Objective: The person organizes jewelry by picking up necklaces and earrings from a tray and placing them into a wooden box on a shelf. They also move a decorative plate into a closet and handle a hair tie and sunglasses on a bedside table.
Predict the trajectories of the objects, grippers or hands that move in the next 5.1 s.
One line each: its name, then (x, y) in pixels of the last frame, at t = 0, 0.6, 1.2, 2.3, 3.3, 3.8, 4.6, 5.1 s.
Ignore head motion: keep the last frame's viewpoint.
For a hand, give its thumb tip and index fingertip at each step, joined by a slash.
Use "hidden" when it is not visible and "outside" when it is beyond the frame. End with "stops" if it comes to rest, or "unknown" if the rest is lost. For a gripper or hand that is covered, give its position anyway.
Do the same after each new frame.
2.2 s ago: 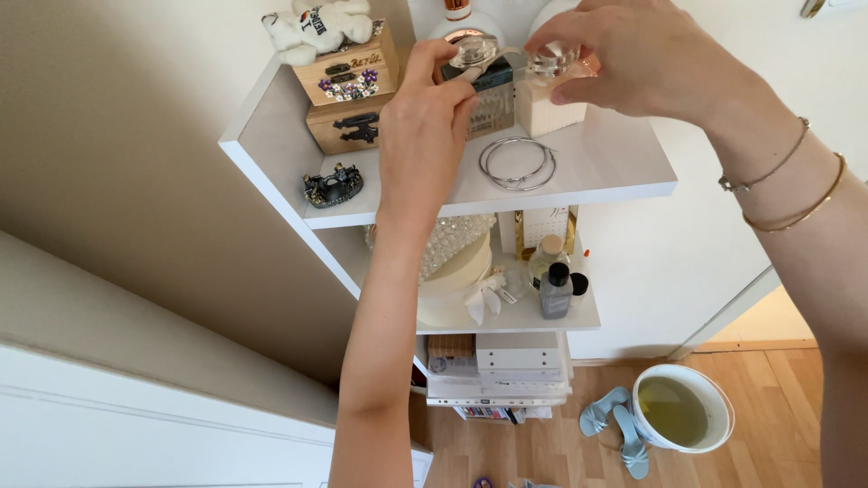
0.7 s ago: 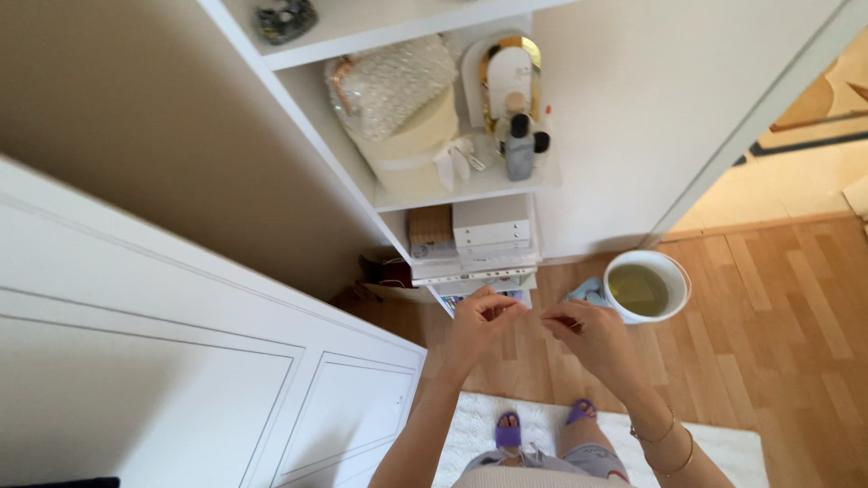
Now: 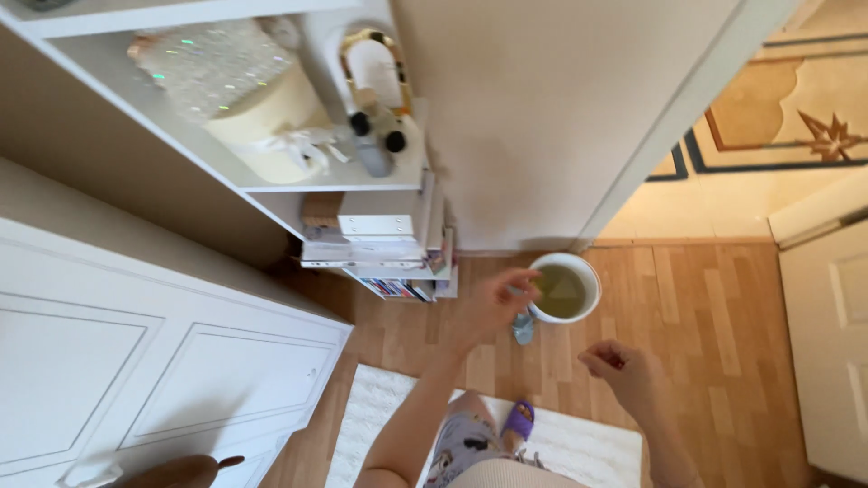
left hand: (532, 294)/(533, 272) (779, 232)/(783, 231) outside outside outside outside outside outside
right hand: (585, 354)/(587, 356) (779, 271)/(772, 270) outside outside outside outside outside outside

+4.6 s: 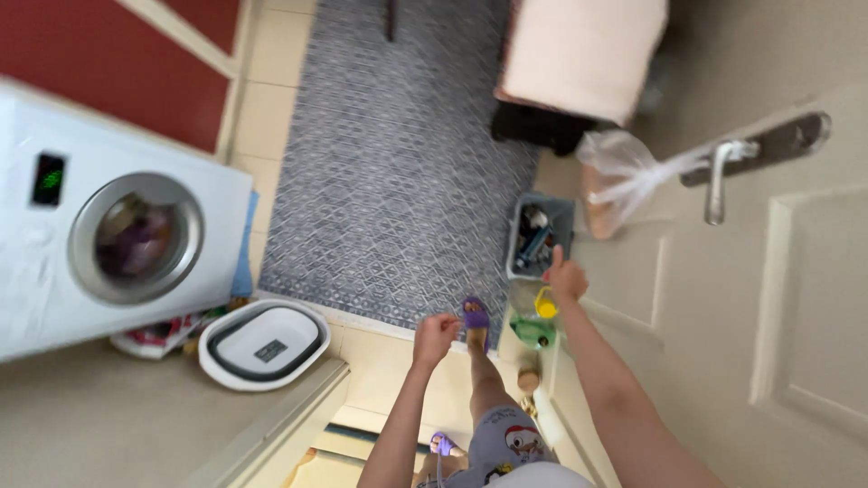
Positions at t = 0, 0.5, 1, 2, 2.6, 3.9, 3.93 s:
left hand: (457, 323)/(457, 320) (344, 472)/(353, 465) outside outside outside outside outside
right hand: (551, 248)/(547, 269) (358, 431)/(374, 429) outside outside outside outside outside

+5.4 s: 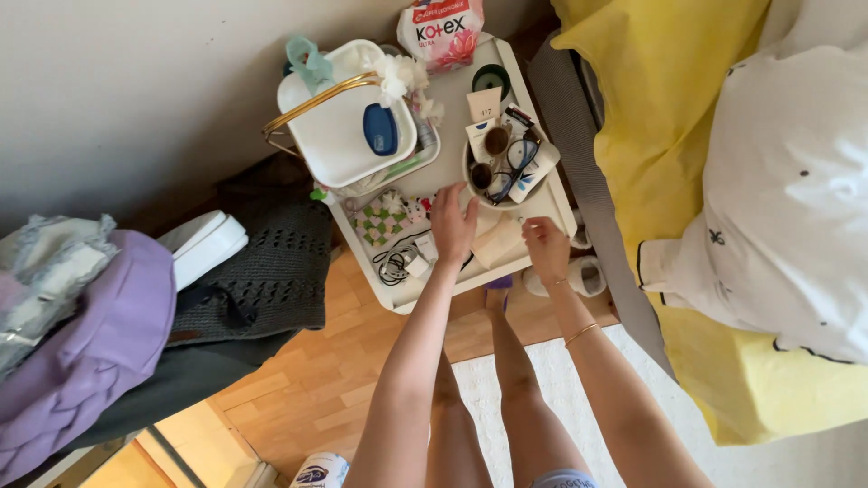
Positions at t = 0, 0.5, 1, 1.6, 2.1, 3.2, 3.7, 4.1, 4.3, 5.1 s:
round brown sunglasses: (488, 157) (490, 156) (450, 217) (423, 257) (390, 277) (363, 308) (356, 315) (375, 295) (410, 270) (461, 236)
black-framed eyeglasses: (513, 168) (518, 163) (481, 208) (449, 255) (416, 272) (375, 305) (369, 315) (385, 301) (421, 270) (472, 232)
left hand: (477, 199)/(464, 185) (495, 175)/(483, 171) (470, 228)/(471, 217) (451, 266)/(448, 263) (413, 278)/(414, 279) (385, 307)/(388, 303) (377, 314)/(379, 308) (399, 299)/(396, 298) (431, 288)/(430, 279) (375, 197)/(383, 192)
right hand: (524, 228)/(525, 223) (501, 191)/(511, 186) (483, 230)/(488, 225) (457, 287)/(468, 259) (439, 296)/(438, 285) (387, 230)/(399, 210) (360, 177)/(372, 163) (385, 206)/(392, 198) (419, 280)/(426, 267) (477, 236)/(500, 223)

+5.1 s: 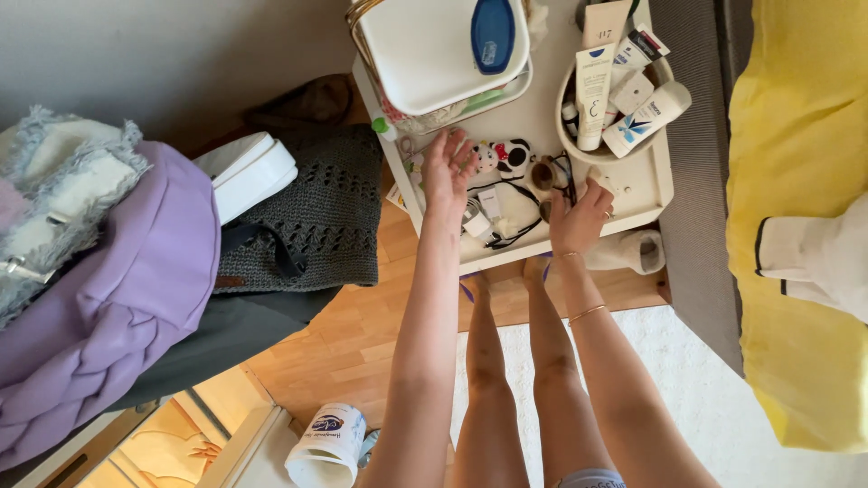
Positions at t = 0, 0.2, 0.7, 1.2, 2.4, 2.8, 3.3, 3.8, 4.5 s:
printed canvas pouch: (441, 117) (441, 117) (441, 117) (437, 121) (524, 248) (552, 241) (554, 234) (519, 214) (519, 214)
cream quilted zip pouch: hidden hidden hidden hidden (441, 133) (447, 147) (441, 226) (454, 241) (452, 253)
left hand: (442, 135)/(448, 130) (415, 135)/(430, 130) (414, 117)/(432, 112) (425, 126)/(437, 115) (442, 152)/(444, 138) (448, 187)/(448, 164) (441, 288)/(429, 269) (461, 296)/(440, 291) (441, 211)/(434, 197)
right hand: (555, 193)/(586, 180) (537, 185)/(550, 171) (440, 127)/(461, 100) (441, 117)/(449, 100) (574, 280)/(579, 266) (587, 286)/(596, 266) (586, 283)/(596, 267) (550, 255)/(555, 241) (460, 192)/(457, 191)

